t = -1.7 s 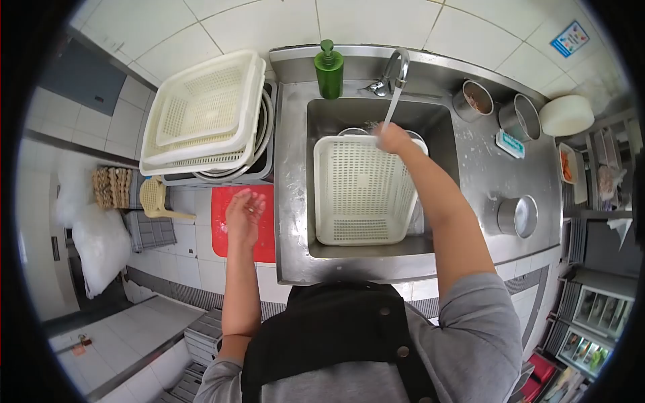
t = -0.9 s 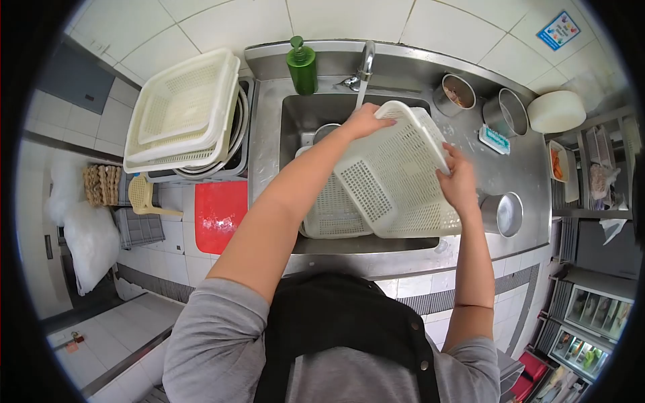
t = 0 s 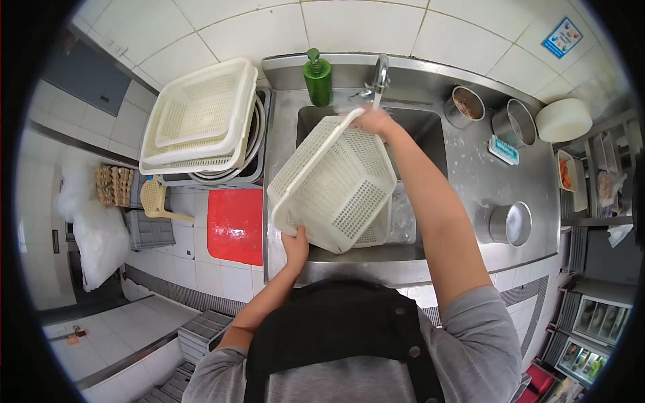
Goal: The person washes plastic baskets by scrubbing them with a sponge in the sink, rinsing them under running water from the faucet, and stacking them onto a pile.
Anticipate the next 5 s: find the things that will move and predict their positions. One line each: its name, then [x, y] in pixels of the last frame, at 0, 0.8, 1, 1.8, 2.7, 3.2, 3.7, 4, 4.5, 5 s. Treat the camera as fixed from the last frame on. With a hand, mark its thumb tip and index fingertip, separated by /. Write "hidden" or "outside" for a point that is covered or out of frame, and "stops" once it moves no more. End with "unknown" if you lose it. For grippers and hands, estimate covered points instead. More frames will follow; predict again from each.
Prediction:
large cream perforated basket: [335, 183] [415, 174] [416, 171] [454, 233] [441, 243] [336, 210] [201, 168] [178, 126] [206, 152] [206, 152]
stack of nested cream baskets: [200, 116] [200, 116] [200, 116] [200, 116] [191, 115] [172, 116] [113, 97] [115, 107] [174, 122] [185, 116]
small white perforated basket: [195, 109] [195, 109] [195, 109] [195, 109] [185, 111] [157, 101] [123, 91] [100, 84] [165, 114] [179, 114]
left hand: [303, 225]/[297, 215] [381, 131]/[380, 126] [369, 137]/[367, 129] [273, 191]/[277, 178] [178, 156]/[170, 144] [147, 124]/[139, 103] [74, 127]/[67, 107] [94, 144]/[78, 133] [170, 159]/[155, 144] [181, 167]/[169, 146]
right hand: [349, 119]/[347, 114] [458, 169]/[451, 163] [468, 197]/[464, 192] [501, 304]/[509, 292] [471, 353]/[485, 345] [393, 318]/[410, 298] [267, 176]/[277, 148] [215, 83]/[223, 84] [273, 104]/[280, 110] [369, 130]/[365, 131]

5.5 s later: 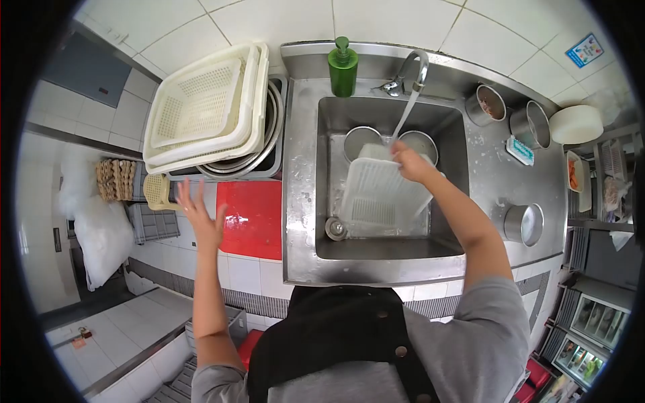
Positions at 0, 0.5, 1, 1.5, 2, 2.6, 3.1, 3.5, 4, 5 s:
large cream perforated basket: [217, 154] [217, 154] [217, 154] [227, 123] [233, 124] [220, 140] [230, 144] stops
medium white perforated basket: [383, 191] [447, 197] [437, 211] [407, 165] [378, 149] [445, 180] [459, 209] [441, 223] [374, 109] [202, 131]
stack of nested cream baskets: [200, 107] [200, 107] [200, 107] [192, 107] [202, 106] [208, 107] [199, 119] [164, 135] stops
small white perforated basket: [195, 103] [195, 103] [195, 103] [186, 104] [198, 102] [208, 101] [199, 112] [184, 114] [175, 114] [133, 109]
left hand: [224, 202]/[202, 180] [311, 137]/[306, 112] [351, 148]/[351, 140] [243, 116]/[208, 105] [250, 132]/[229, 105] [267, 120]/[237, 99] [220, 145]/[201, 128] [194, 152]/[188, 126] [200, 154]/[191, 137] [159, 138]/[149, 134]
right hand: [404, 167]/[397, 164] [499, 230]/[501, 233] [500, 232]/[497, 226] [456, 164]/[448, 155] [390, 112]/[385, 109] [507, 201]/[503, 185] [515, 242]/[514, 225] [501, 253]/[504, 237] [496, 207]/[511, 187] [273, 63]/[293, 71]

